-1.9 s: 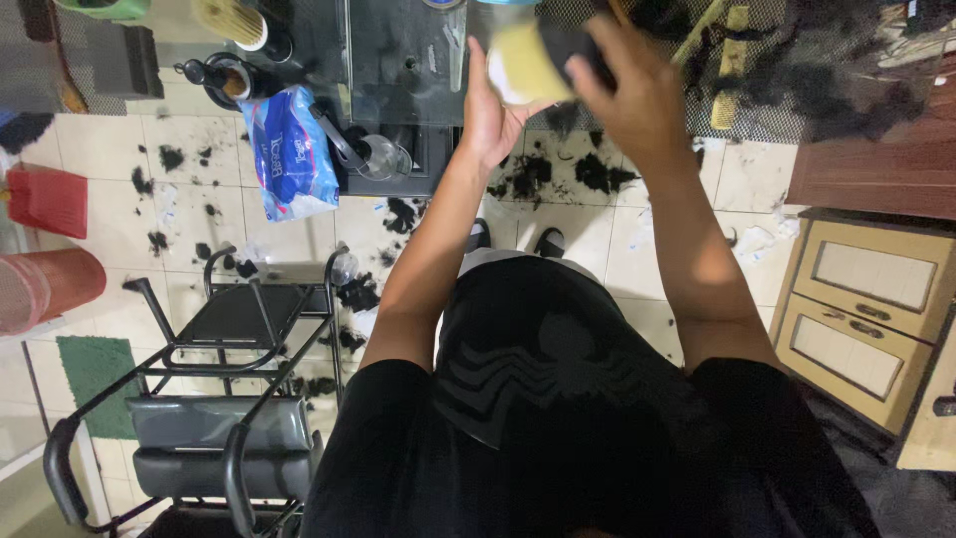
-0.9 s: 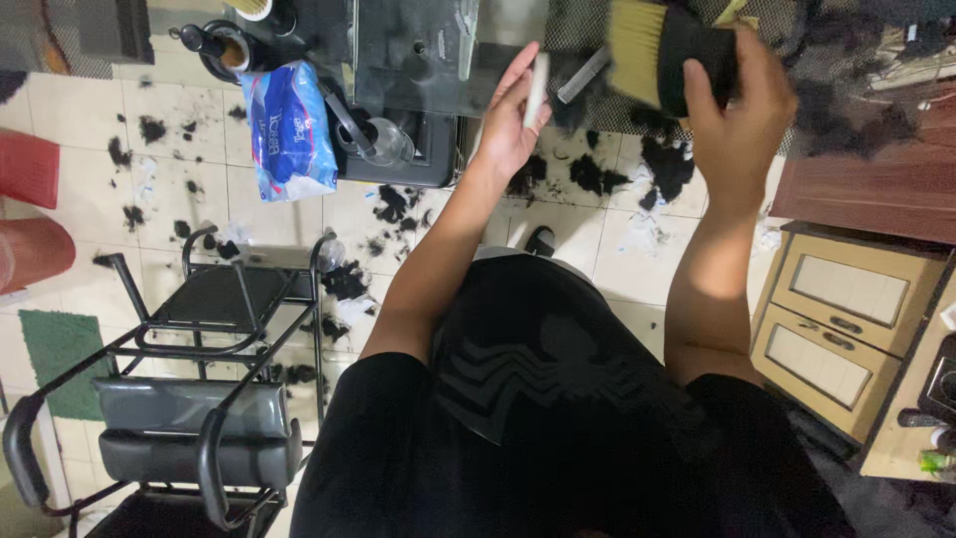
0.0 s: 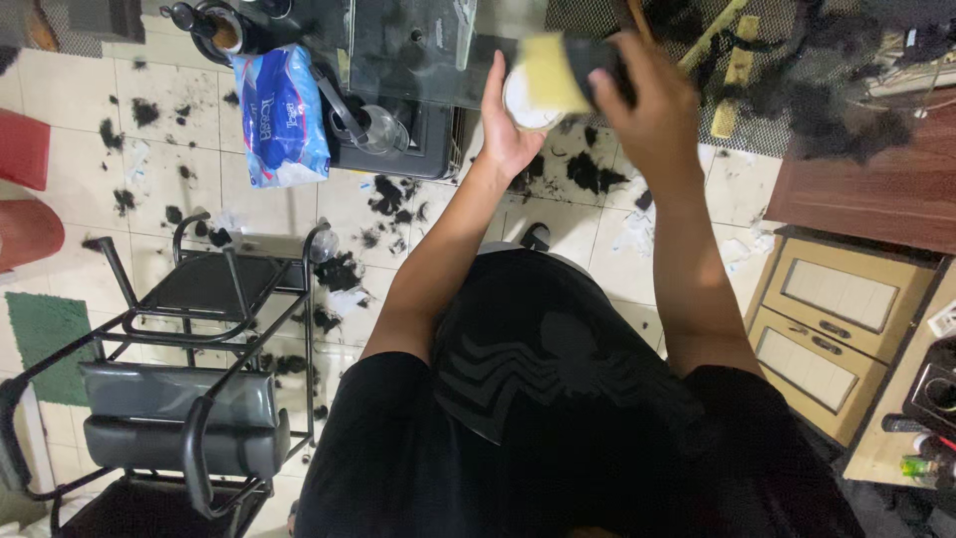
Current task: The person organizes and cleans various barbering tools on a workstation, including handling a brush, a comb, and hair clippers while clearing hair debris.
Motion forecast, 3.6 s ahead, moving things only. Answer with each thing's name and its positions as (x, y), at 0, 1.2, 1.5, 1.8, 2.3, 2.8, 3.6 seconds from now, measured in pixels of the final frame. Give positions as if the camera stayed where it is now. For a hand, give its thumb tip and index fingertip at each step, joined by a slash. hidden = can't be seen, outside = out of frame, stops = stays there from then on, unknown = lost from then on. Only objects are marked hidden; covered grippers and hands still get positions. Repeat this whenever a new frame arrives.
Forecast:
black neck duster brush with yellow bristles: (575, 72) (601, 34) (604, 32) (617, 36) (583, 79) (586, 36) outside
round white lid: (530, 97) (529, 85) (534, 87) (539, 91) (540, 101) (520, 91) (455, 138)
left hand: (494, 57)/(554, 49) (480, 56)/(543, 47) (480, 59)/(544, 51) (488, 62)/(553, 55) (491, 63)/(553, 54) (467, 66)/(530, 51) (421, 114)/(468, 100)
right hand: (589, 88)/(603, 51) (605, 61)/(625, 23) (609, 54)/(623, 27) (625, 52)/(652, 16) (618, 65)/(633, 29) (603, 46)/(620, 10) outside

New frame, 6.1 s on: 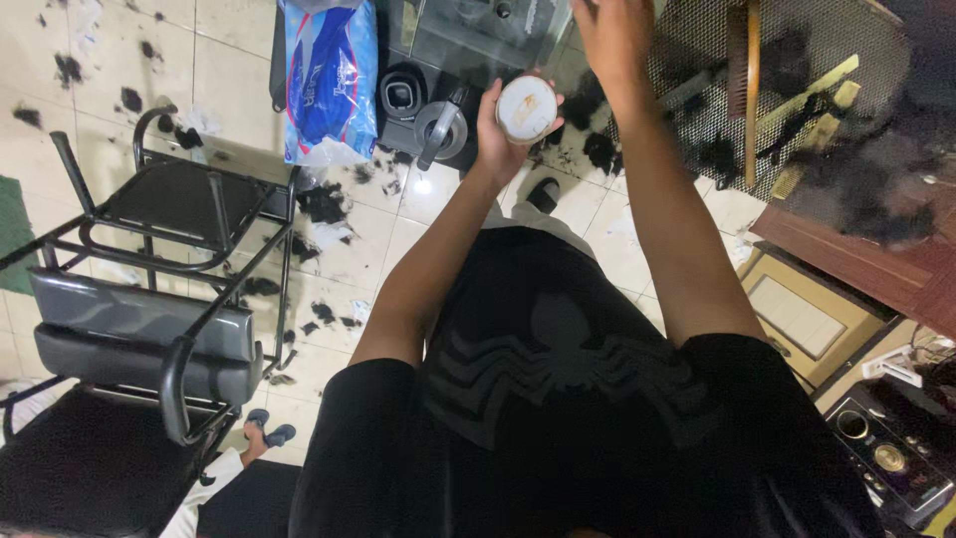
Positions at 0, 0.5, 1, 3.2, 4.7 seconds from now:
round white lid: (526, 108) (530, 110) (532, 109) (534, 112) (520, 52)
left hand: (496, 82)/(540, 73) (500, 83)/(544, 77) (502, 81)/(546, 75) (501, 84)/(548, 75) (553, 48)/(551, 30)
right hand: outside (563, 18)/(583, 5) unknown

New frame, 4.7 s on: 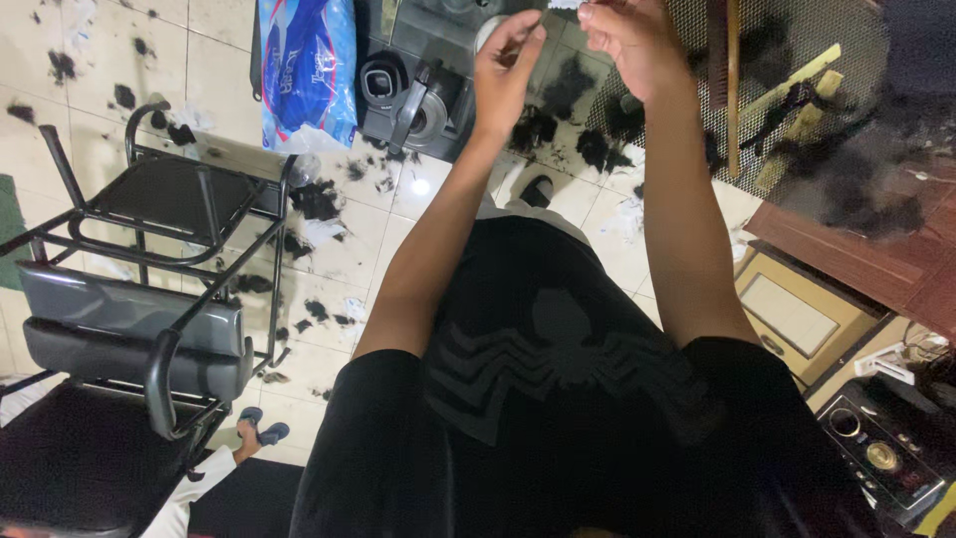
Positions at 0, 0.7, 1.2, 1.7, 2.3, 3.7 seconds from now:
black neck duster brush with yellow bristles: hidden hidden hidden hidden (621, 39) (636, 55)
small white razor blade: (566, 4) (548, 47) (545, 65) (540, 47) (550, 37) hidden
left hand: (538, 33)/(535, 16) (531, 59)/(536, 53) (522, 79)/(533, 75) (523, 67)/(533, 60) (530, 53)/(537, 45) (549, 97)/(560, 86)
right hand: (584, 19)/(588, 16) outside/(597, 9) unknown

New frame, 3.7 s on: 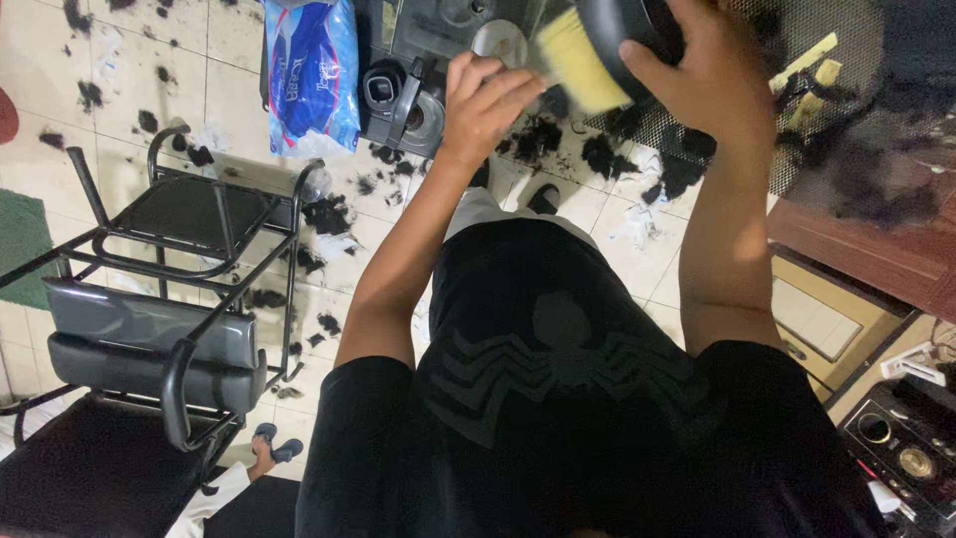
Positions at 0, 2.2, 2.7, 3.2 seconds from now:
black neck duster brush with yellow bristles: (609, 45) (697, 48) (698, 48) (660, 42)
right hand: (637, 51)/outside (723, 51)/(750, 8) (724, 49)/(747, 6) (697, 39)/(707, 3)

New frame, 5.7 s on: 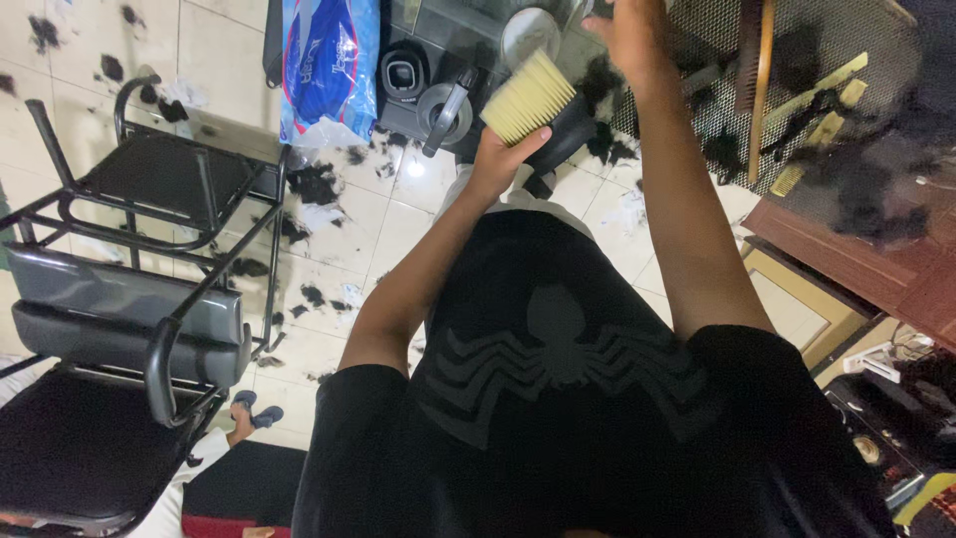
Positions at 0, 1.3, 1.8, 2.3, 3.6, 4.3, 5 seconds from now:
black neck duster brush with yellow bristles: (541, 111) (543, 117) (545, 119) (546, 126) (537, 116) (569, 95) (564, 50)
small white razor blade: hidden hidden hidden hidden (581, 27) (614, 24) (627, 32)
left hand: (546, 132)/(546, 112) (547, 144)/(547, 121) (548, 146)/(549, 126) (549, 153)/(549, 129) (542, 140)/(541, 116) (557, 135)/(530, 101) (576, 60)/(560, 41)

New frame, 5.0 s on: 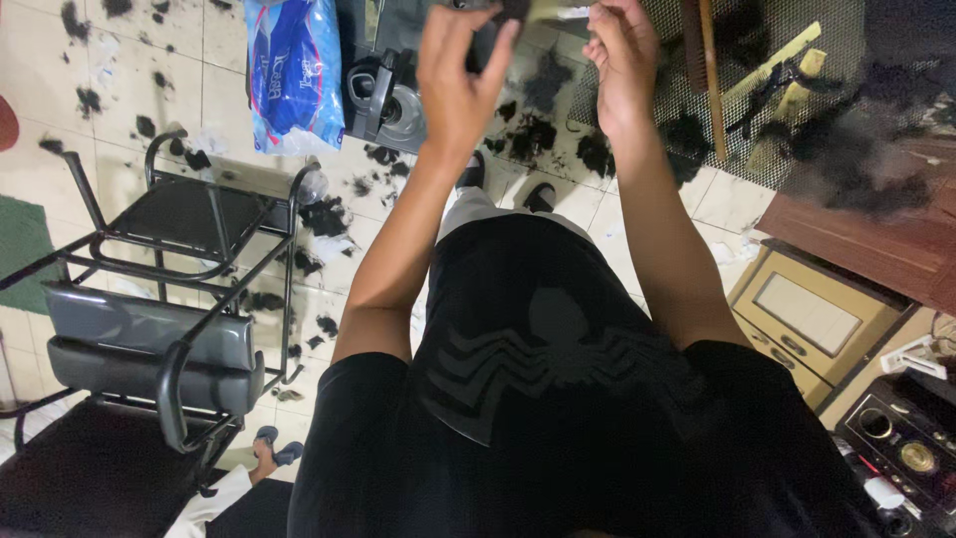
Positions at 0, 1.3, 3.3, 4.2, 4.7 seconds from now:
black neck duster brush with yellow bristles: (500, 22) (473, 25) (316, 75) (632, 105) hidden
blue tissue pack: (294, 73) (294, 73) (294, 73) (294, 73) (328, 56)
left hand: (513, 31)/(494, 14) (478, 26)/outside (258, 86)/(270, 68) (376, 184)/(401, 151) (342, 120)/(286, 87)
right hand: (599, 16)/(597, 13) (563, 78)/(555, 78) unknown

